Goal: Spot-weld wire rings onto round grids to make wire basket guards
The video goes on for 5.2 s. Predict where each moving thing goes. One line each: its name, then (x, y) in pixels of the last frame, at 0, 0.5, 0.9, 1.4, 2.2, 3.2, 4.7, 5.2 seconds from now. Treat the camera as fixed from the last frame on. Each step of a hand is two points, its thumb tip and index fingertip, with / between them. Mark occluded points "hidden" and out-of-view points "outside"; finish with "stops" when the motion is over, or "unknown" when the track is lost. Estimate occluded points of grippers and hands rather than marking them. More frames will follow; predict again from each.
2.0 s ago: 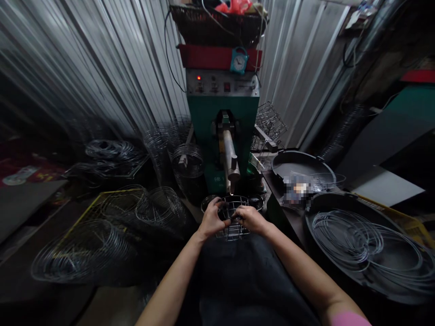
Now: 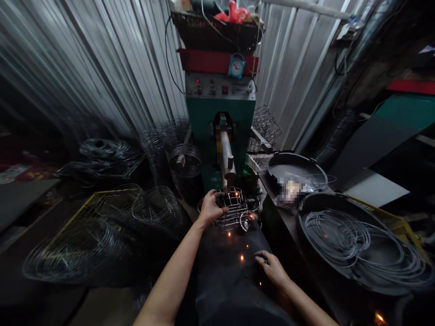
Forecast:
round wire basket guard: (230, 208) (228, 206) (224, 206) (219, 199) (131, 279) (136, 283) hidden (165, 279)
round wire grid jig: (230, 210) (227, 210) (226, 212) (226, 203) (218, 216) (211, 224) (230, 270) (231, 263)
plain wire rings: hidden hidden hidden hidden hidden hidden (339, 238) (338, 229)
left hand: (226, 208)/(224, 194) (220, 190)/(218, 189) (221, 188)/(216, 195) unknown
right hand: (257, 257)/(252, 257) (245, 195)/(242, 194) (230, 188)/(232, 190) (231, 182)/(232, 185) (227, 207)/(231, 212) (213, 218)/(219, 221) (355, 246)/(355, 248) (339, 214)/(335, 215)

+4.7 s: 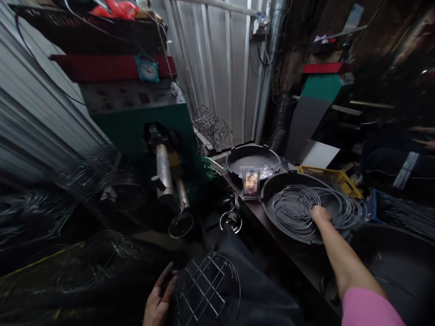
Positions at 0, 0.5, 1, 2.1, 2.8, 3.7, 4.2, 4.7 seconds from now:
plain wire rings: (299, 208) (288, 206) (216, 200) (199, 137) (227, 222) (207, 259) (203, 295) (203, 293)
wire ring with crossbars: hidden hidden (124, 189) (116, 190) (114, 187) outside hidden hidden
left hand: (176, 275)/(172, 262) (124, 226)/(107, 221) (118, 200)/(103, 188) (99, 205)/(90, 193) (96, 191)/(100, 188) (156, 297)/(161, 293) (166, 303)/(173, 294) (176, 318)/(174, 292)
right hand: (311, 211)/(312, 212) (285, 192)/(284, 194) (212, 174)/(212, 181) (196, 136)/(203, 140) (226, 204)/(226, 202) (221, 222)/(219, 216) (219, 256)/(218, 256) (219, 256)/(217, 252)

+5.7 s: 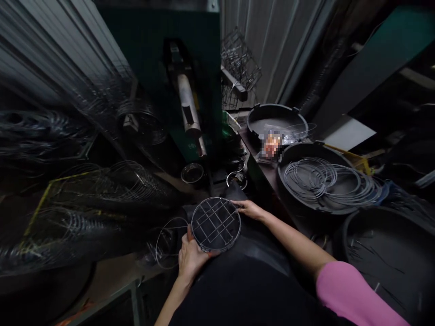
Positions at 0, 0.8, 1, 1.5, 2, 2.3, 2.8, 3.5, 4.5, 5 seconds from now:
wire ring with crossbars: (173, 243) (181, 236) (183, 234) (187, 231) (183, 238) (183, 239) (188, 230) (147, 199) (211, 198) (203, 221)
left hand: (217, 249)/(193, 225) (194, 224)/(195, 217) (198, 226)/(196, 216) (200, 232)/(196, 219) (215, 244)/(193, 218) (216, 243)/(193, 219) (207, 240)/(191, 210) (148, 209)/(139, 205) (184, 205)/(185, 198) (185, 213)/(184, 202)
right hand: (235, 211)/(229, 202) (237, 207)/(233, 202) (237, 205)/(232, 199) (237, 207)/(231, 202) (237, 209)/(232, 202) (237, 209)/(232, 202) (239, 215)/(234, 205) (245, 199)/(240, 200) (238, 199)/(233, 201) (238, 219)/(228, 214)

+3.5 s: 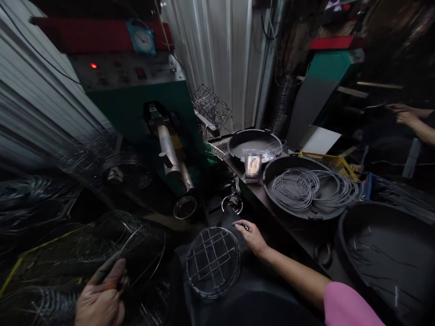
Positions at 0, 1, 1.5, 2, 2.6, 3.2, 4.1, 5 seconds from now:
wire ring with crossbars: (129, 252) (198, 233) (192, 262) (201, 256) (208, 257) (210, 255) stops
left hand: (130, 263)/(121, 261) (169, 248)/(172, 240) (171, 256)/(171, 245) unknown
right hand: (234, 225)/(231, 226) (226, 227)/(222, 230) (229, 249)/(217, 247) (224, 236)/(217, 226) (227, 238)/(219, 229) (229, 237)/(222, 228) stops

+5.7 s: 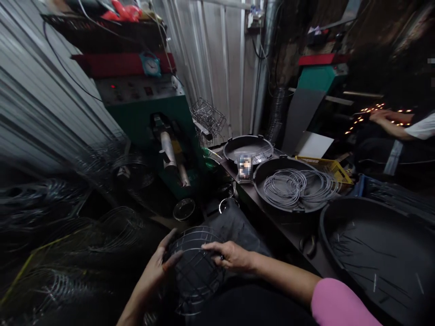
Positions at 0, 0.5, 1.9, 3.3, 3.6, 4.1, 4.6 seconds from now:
round wire grid jig: (196, 267) (205, 273) (192, 243) (195, 211) (195, 210) (194, 208) (188, 205)
wire ring with crossbars: (196, 267) (204, 271) (193, 245) (196, 212) (196, 212) (195, 210) (190, 206)
left hand: (181, 251)/(175, 233) (193, 257)/(189, 234) (181, 242)/(179, 230) (195, 217)/(188, 203) (195, 216)/(188, 203) (192, 214)/(184, 201) (188, 211)/(181, 197)
right hand: (215, 260)/(202, 248) (237, 211)/(234, 207) (230, 202)/(230, 201) (203, 211)/(197, 209) (203, 211)/(195, 210) (200, 214)/(193, 212) (194, 209)/(190, 208)

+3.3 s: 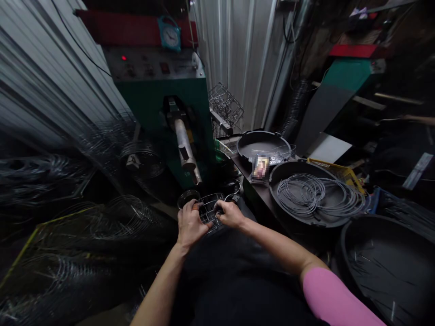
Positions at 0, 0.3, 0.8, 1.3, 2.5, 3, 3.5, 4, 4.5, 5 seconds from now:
round wire grid jig: (211, 215) (210, 214) (210, 212) (204, 207) (199, 197) (198, 190) (197, 187) (198, 187) (195, 190) (201, 211)
wire ring with crossbars: (211, 215) (210, 214) (210, 212) (204, 207) (199, 197) (198, 190) (197, 187) (198, 187) (195, 190) (201, 211)
left hand: (209, 220)/(203, 204) (210, 219)/(202, 203) (206, 217)/(198, 201) (202, 212)/(195, 196) (196, 198)/(189, 185) (196, 192)/(187, 180) (195, 187)/(187, 177) (192, 191)/(183, 175) (188, 197)/(173, 187) (198, 218)/(184, 200)
right hand: (217, 214)/(212, 211) (218, 214)/(210, 212) (215, 217)/(208, 214) (208, 211)/(204, 209) (205, 196)/(197, 194) (206, 185)/(203, 185) (210, 184)/(211, 181) (239, 206)/(238, 204) (242, 205)/(240, 203) (234, 218)/(229, 214)

